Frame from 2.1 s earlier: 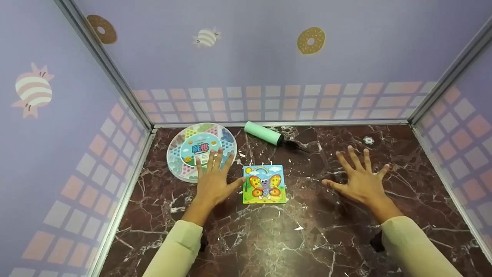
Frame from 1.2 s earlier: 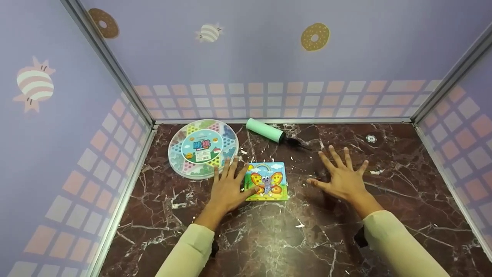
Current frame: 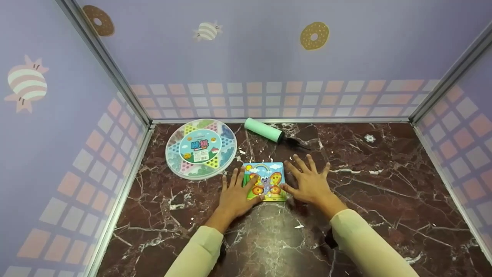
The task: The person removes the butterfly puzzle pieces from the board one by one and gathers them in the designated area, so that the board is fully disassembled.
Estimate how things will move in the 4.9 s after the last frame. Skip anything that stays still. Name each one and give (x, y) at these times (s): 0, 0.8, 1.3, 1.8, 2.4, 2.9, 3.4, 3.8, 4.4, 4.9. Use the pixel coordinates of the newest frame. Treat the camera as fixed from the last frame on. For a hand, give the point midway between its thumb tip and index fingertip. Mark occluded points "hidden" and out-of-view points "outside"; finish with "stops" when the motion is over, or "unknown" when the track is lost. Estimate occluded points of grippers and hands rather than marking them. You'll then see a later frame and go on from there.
right hand: (281, 170) (271, 171) (270, 173) (258, 174) (258, 175) (255, 173) (255, 170) (255, 171) (252, 168) (251, 167)

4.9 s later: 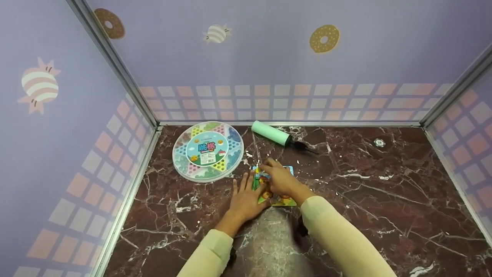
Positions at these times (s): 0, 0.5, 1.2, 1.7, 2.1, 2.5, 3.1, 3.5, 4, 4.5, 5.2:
jigsaw piece with yellow sun: (259, 172) (259, 171) (258, 171) (261, 170) (268, 169) (273, 170) (285, 170) (295, 170) (304, 171) stops
right hand: (258, 171) (256, 171) (256, 173) (259, 174) (265, 170) (271, 171) (283, 170) (292, 168) (300, 169) (302, 170) (304, 170)

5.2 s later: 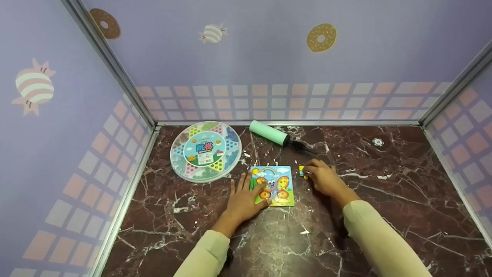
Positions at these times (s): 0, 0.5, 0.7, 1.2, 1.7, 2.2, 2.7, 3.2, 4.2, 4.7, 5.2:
right hand: (302, 170) (302, 170) (302, 170) (300, 168) (285, 168) (275, 172) (271, 173) (269, 172) stops

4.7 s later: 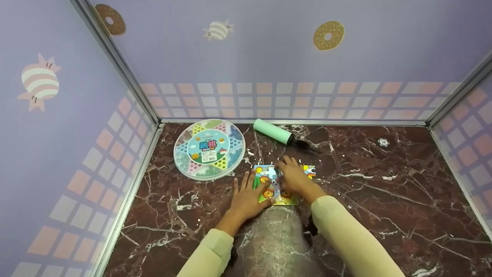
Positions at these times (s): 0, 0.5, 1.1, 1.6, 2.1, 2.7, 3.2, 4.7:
blue jigsaw piece with rainbow: (272, 170) (272, 170) (272, 170) (273, 170) (275, 172) (287, 171) (303, 170) (324, 171)
right hand: (273, 171) (271, 169) (272, 169) (272, 169) (272, 171) (281, 171) (298, 168) (324, 169)

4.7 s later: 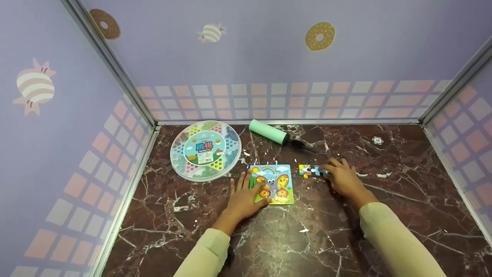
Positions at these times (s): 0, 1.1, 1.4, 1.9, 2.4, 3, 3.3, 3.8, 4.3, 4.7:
right hand: (319, 168) (314, 167) (302, 167) (285, 168) (280, 170) (279, 170) stops

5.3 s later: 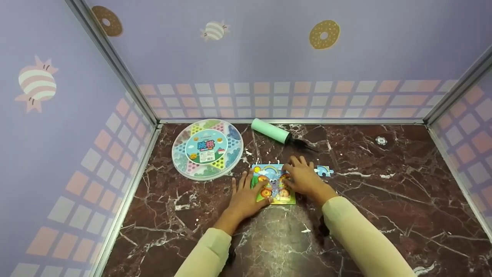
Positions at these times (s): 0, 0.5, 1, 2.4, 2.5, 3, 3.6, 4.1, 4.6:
blue jigsaw piece with cloud: (286, 169) (289, 169) (302, 169) (336, 169) (336, 169) (340, 169) stops
right hand: (279, 173) (285, 174) (301, 173) (331, 168) (332, 167) (337, 168) stops

